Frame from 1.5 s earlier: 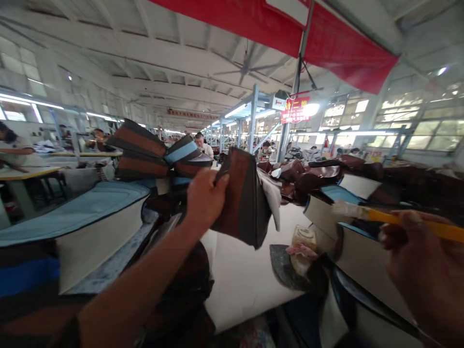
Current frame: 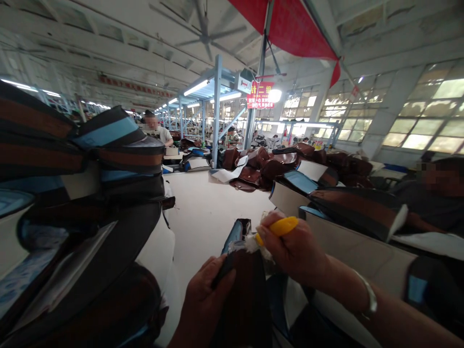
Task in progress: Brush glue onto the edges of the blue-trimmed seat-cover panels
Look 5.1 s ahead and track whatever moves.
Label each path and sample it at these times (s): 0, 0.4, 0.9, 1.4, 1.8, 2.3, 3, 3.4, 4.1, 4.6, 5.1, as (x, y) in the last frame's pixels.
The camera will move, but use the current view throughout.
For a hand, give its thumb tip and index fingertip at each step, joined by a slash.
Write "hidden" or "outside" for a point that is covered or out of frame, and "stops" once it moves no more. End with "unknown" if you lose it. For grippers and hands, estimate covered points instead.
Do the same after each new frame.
yellow-handled glue brush: (273, 231) (286, 206) (257, 232) (281, 286) (255, 298) (270, 243) (275, 230) (273, 247) (275, 240) (261, 240) (273, 244)
blue-trimmed seat-cover panel: (243, 285) (243, 278) (243, 275) (237, 282) (241, 283) (237, 289) (244, 286) (230, 272) (230, 282) (228, 289) (230, 285)
left hand: (235, 271)/(237, 271) (242, 273)/(246, 269) (249, 277)/(255, 274) (222, 252)/(222, 244) (223, 281)/(218, 253) (216, 262)/(220, 258) (219, 248)/(222, 249) (216, 225)/(216, 219) (231, 286)/(231, 295) (227, 292)/(225, 305) (223, 282)/(219, 294)
right hand: (265, 226)/(266, 233) (274, 201)/(276, 212) (251, 234)/(260, 242) (282, 258)/(285, 271) (258, 276)/(255, 288) (269, 234)/(269, 237) (268, 225)/(268, 227) (280, 235)/(279, 242) (279, 228)/(281, 235) (244, 241)/(250, 252) (260, 242)/(263, 249)

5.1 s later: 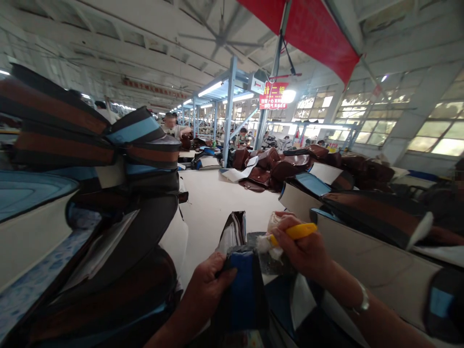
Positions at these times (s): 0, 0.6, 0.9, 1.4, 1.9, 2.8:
yellow-handled glue brush: (285, 236) (278, 225) (276, 228) (277, 224) (257, 287) (285, 233)
blue-trimmed seat-cover panel: (241, 271) (243, 268) (237, 272) (241, 272) (227, 272) (239, 287)
left hand: (236, 267)/(232, 278) (248, 276)/(253, 276) (253, 281)/(257, 282) (245, 276)/(251, 277) (210, 252)/(207, 254) (219, 259)/(220, 243)
right hand: (273, 233)/(275, 240) (265, 222)/(269, 233) (262, 227)/(269, 239) (264, 220)/(273, 229) (260, 265)/(265, 279) (283, 216)/(283, 225)

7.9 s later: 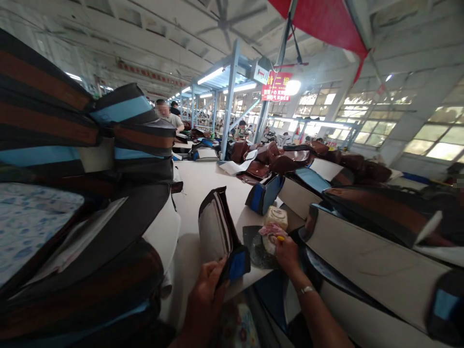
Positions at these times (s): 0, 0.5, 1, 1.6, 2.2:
yellow-handled glue brush: (280, 240) (273, 255) (283, 252) (257, 243) (282, 250)
blue-trimmed seat-cover panel: (221, 235) (214, 238) (217, 242) (220, 248) (221, 247)
left hand: (224, 279)/(225, 259) (216, 262)/(220, 248) (222, 264)/(225, 254) (228, 257)/(234, 261) (230, 256)/(236, 259)
right hand: (272, 234)/(273, 236) (272, 253)/(268, 249) (277, 245)/(279, 249) (252, 241)/(249, 242) (269, 245)/(266, 243)

